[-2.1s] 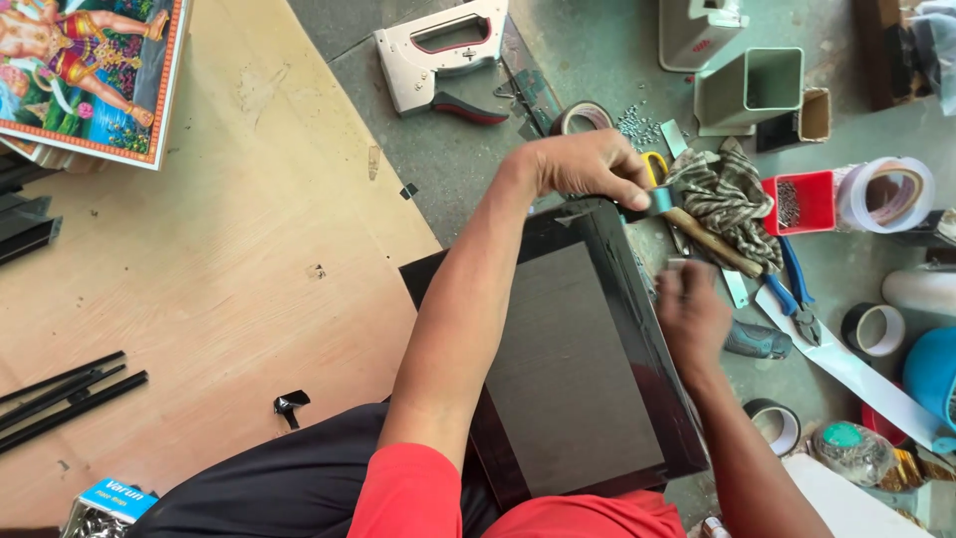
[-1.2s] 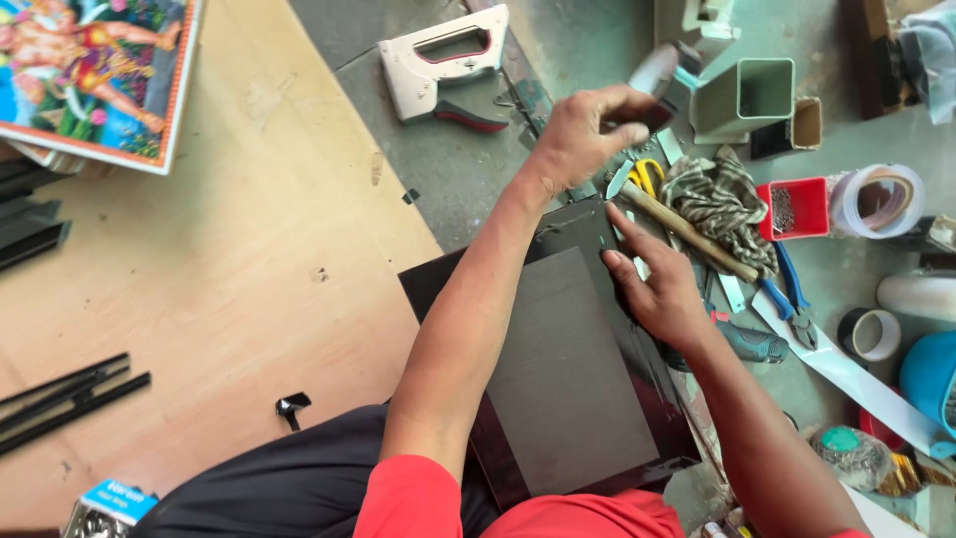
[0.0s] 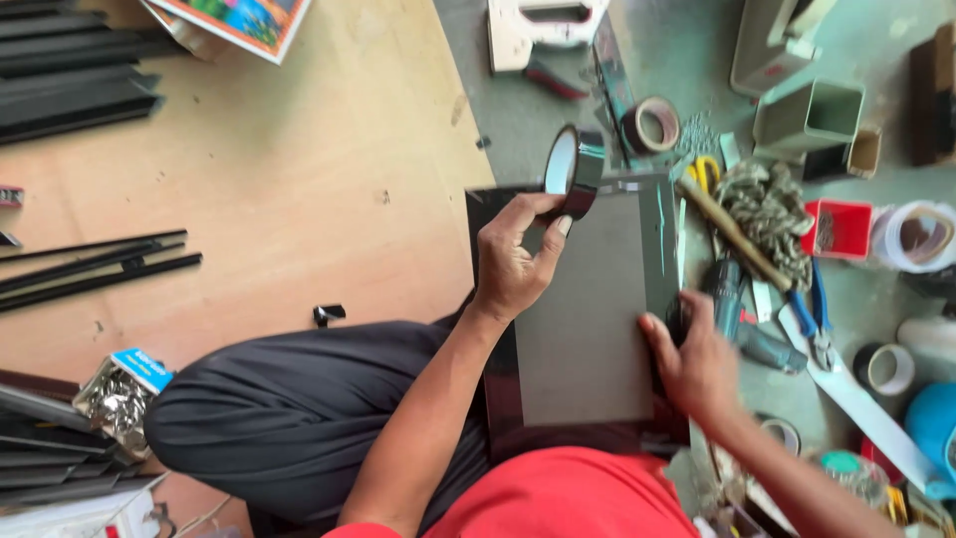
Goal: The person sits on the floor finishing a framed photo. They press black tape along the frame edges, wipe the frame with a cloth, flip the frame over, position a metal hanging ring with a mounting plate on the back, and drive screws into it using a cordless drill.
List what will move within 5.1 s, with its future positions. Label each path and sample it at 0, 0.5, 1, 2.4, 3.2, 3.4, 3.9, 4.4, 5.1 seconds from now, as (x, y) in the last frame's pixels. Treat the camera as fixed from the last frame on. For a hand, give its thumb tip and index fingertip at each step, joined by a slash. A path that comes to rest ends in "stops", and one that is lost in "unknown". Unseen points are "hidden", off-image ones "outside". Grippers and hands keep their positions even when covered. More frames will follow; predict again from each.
framed photo with dark taped back: (580, 314) (578, 290) (578, 290) (578, 285) (572, 293) (569, 293) (576, 291) (576, 291) (571, 297)
black tape roll: (575, 169) (595, 228) (745, 175) (694, 133) (694, 133) (694, 133) (698, 126) (734, 121) (742, 41)
slim white utility knife: (681, 251) (681, 251) (681, 251) (681, 251) (681, 251) (681, 251) (711, 215) (670, 197) (698, 222)
left hand: (568, 217)/(564, 197) (587, 268)/(556, 208) (481, 196)/(472, 205) (477, 181)/(470, 188) (476, 174)/(478, 166) (466, 167)/(473, 169) (689, 137)/(687, 129) (701, 152)/(722, 139) (570, 123)/(548, 81)
right hand: (646, 318)/(689, 288) (594, 288)/(621, 254) (688, 229)/(724, 189) (520, 249)/(572, 158) (590, 216)/(645, 141) (668, 223)/(690, 181) (703, 230)/(709, 234) (673, 213)/(667, 208) (669, 229)/(659, 212)

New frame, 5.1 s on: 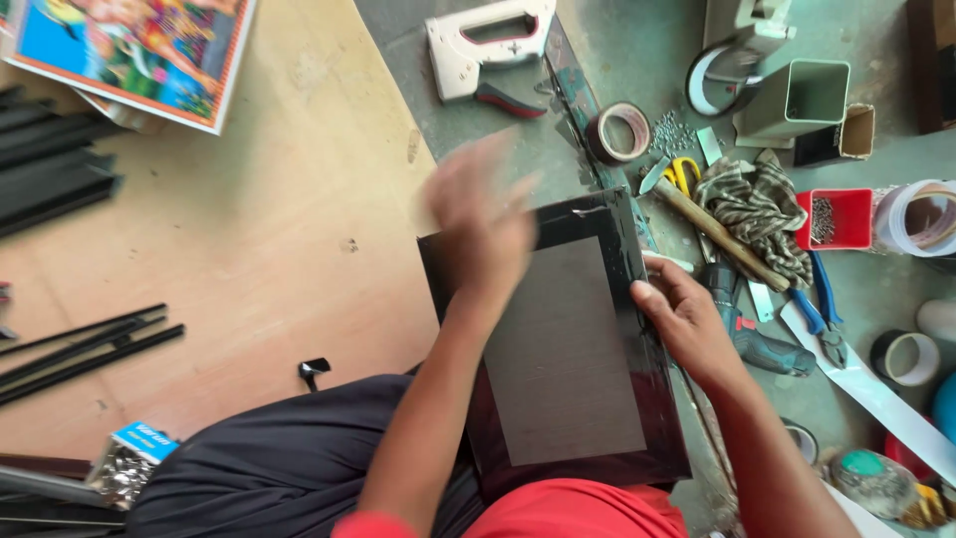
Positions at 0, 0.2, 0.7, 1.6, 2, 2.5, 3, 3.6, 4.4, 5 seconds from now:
framed photo with dark taped back: (556, 347) (547, 336) (530, 208) (397, 258) (404, 275) (312, 265) (323, 269) (521, 331) (490, 294) (498, 258)
checked cloth rag: (754, 206) (754, 206) (754, 206) (850, 188) (216, 322) (416, 301) (404, 306) (484, 290) (642, 191) (393, 379)
left hand: (530, 184)/(500, 146) (373, 281)/(376, 257) (399, 242)/(377, 174) (292, 305)/(248, 292) (277, 284)/(240, 274) (191, 292)/(141, 264) (228, 390)/(227, 363) (410, 415)/(408, 407) (380, 355)/(375, 342) (325, 336)/(382, 341)
right hand: (648, 281)/(638, 259) (631, 264)/(625, 249) (723, 153)/(669, 111) (818, 236)/(842, 198) (338, 337)/(283, 269) (467, 342)/(464, 302) (424, 405)/(414, 327) (500, 341)/(540, 238) (631, 241)/(650, 206) (399, 442)/(390, 415)

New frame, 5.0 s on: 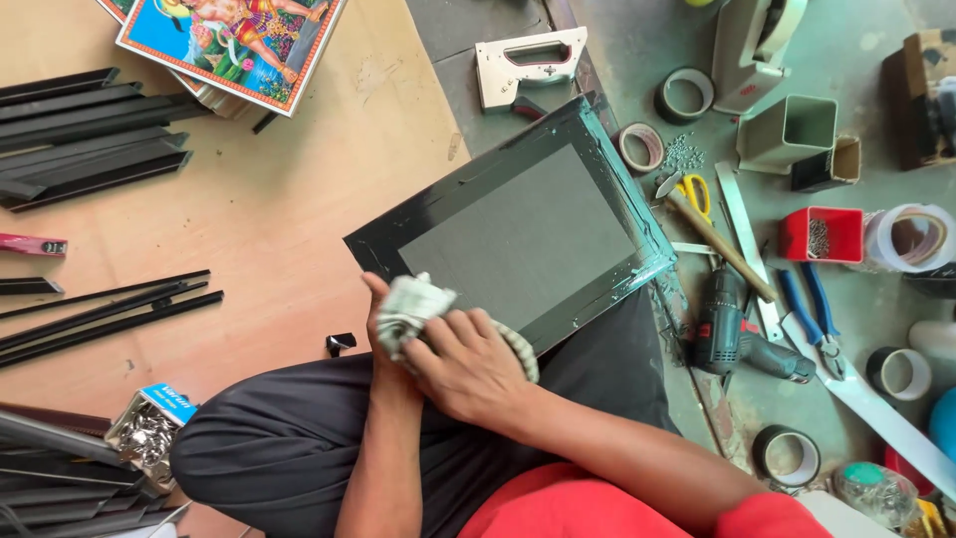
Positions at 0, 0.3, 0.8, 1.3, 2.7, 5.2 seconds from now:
framed photo with dark taped back: (515, 247) (541, 283) (555, 289) (579, 312) (590, 316) (566, 263)
checked cloth rag: (423, 314) (410, 220) (763, 198) (747, 218) stops
blue box of metal hanging rings: (149, 430) (149, 430) (149, 430) (149, 430) (277, 204) (292, 197)
left hand: (364, 286)/(413, 293) (378, 292)/(415, 268) (459, 227)/(439, 195) (527, 291)/(497, 237) (282, 250)/(262, 201) (620, 241)/(603, 151)
right hand: (422, 373)/(417, 344) (398, 263)/(397, 234) (718, 196)/(734, 179) (637, 288)/(665, 262) (648, 297)/(673, 273) unknown

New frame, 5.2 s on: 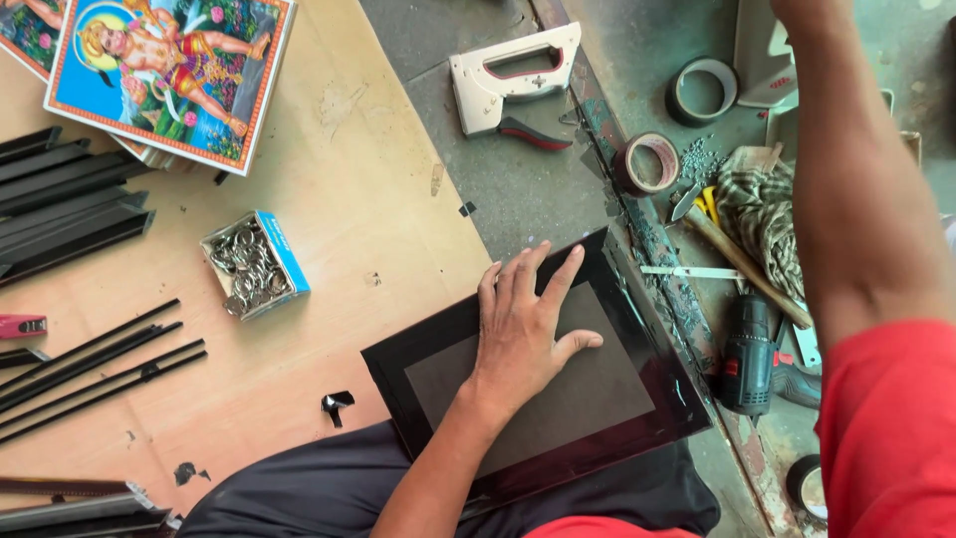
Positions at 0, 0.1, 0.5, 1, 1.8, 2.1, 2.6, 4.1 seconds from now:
framed photo with dark taped back: (538, 381) (533, 370) (528, 377) (531, 387) (538, 382) (522, 375) (490, 385) (496, 379)
checked cloth rag: (759, 217) (759, 217) (759, 217) (785, 214) (724, 470) stops
small round black bumper: hidden hidden hidden (576, 300) (576, 300) (576, 300) (560, 294) (550, 297)
left hand: (600, 344)/(576, 247) (597, 340)/(572, 242) (592, 344)/(554, 238) (591, 354)/(562, 255) (592, 351)/(564, 255) (578, 334)/(562, 270) (558, 313)/(546, 293) (566, 297)/(553, 277)

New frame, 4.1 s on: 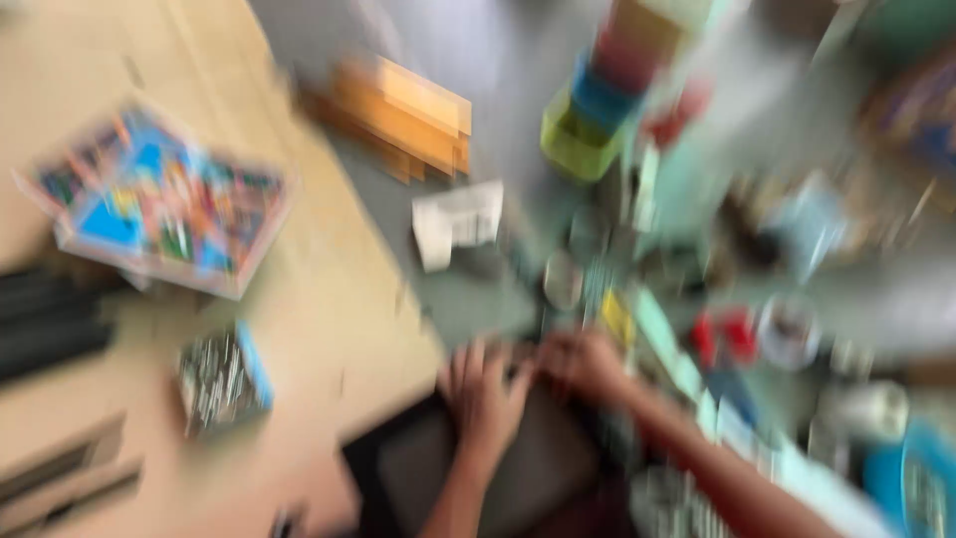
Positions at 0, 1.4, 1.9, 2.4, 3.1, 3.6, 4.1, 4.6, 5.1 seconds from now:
framed photo with dark taped back: (478, 456) (493, 445) (499, 450) (501, 454) (521, 451) (532, 449) (535, 452) (542, 460) (539, 460)
wooden-handled hammer: hidden (678, 387) (638, 357) (657, 336) (673, 357) stops
cordless drill: (673, 415) (673, 415) (673, 415) (673, 415) (730, 393) (641, 353) (640, 332) (641, 330) (653, 345)
small round black bumper: (512, 372) (520, 357) (520, 357) (519, 366) (507, 378) (499, 386) (481, 389) (466, 391) (456, 406)
left hand: (526, 368)/(513, 352) (545, 398)/(483, 330) (544, 400)/(493, 331) (526, 376)/(519, 359) (533, 379)/(522, 358) (533, 378)/(532, 360) (534, 376)/(529, 360) (533, 375)/(532, 364) (546, 380)/(530, 353)
right hand: (538, 357)/(541, 359) (622, 388)/(593, 356) (640, 366)/(617, 340) (703, 400)/(691, 372) (740, 441)/(731, 393) (668, 397)/(654, 363) (678, 375)/(652, 340) (682, 370)/(653, 336) (673, 389)/(643, 346)

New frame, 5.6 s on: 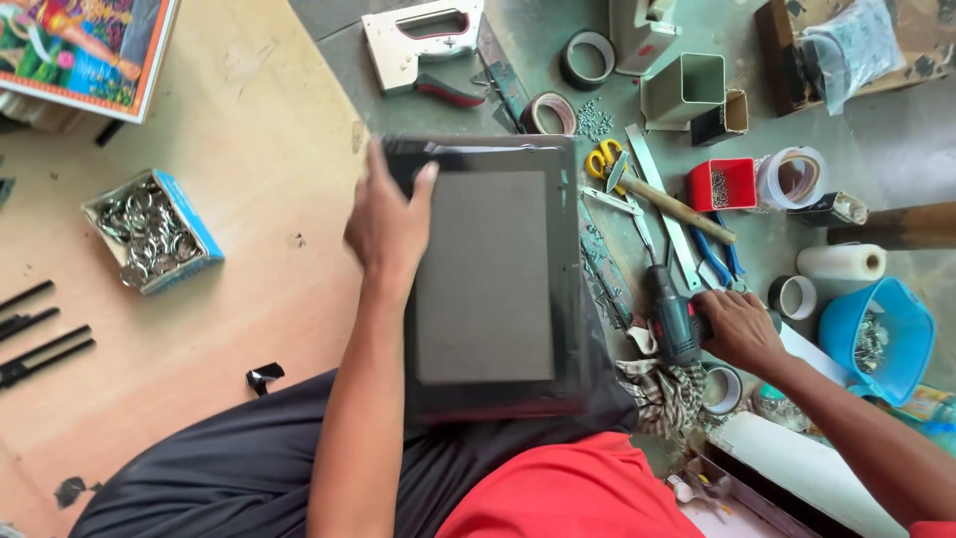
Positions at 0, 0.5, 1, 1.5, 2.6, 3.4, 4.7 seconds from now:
framed photo with dark taped back: (482, 276) (486, 323) (507, 326) (507, 326) (507, 326) (508, 333) (502, 321)
small round black bumper: hidden hidden hidden hidden hidden (536, 219) (512, 210)
left hand: (431, 169)/(368, 138) (423, 253)/(347, 224) (256, 251)/(271, 215) outside (406, 246)/(403, 222) (532, 256)/(519, 174) (521, 223)/(515, 203)
right hand: (709, 333)/(703, 300) (719, 169)/(723, 163) (727, 173)/(741, 178) (729, 152)/(728, 158) outside (536, 226)/(537, 212) (525, 205)/(533, 206)

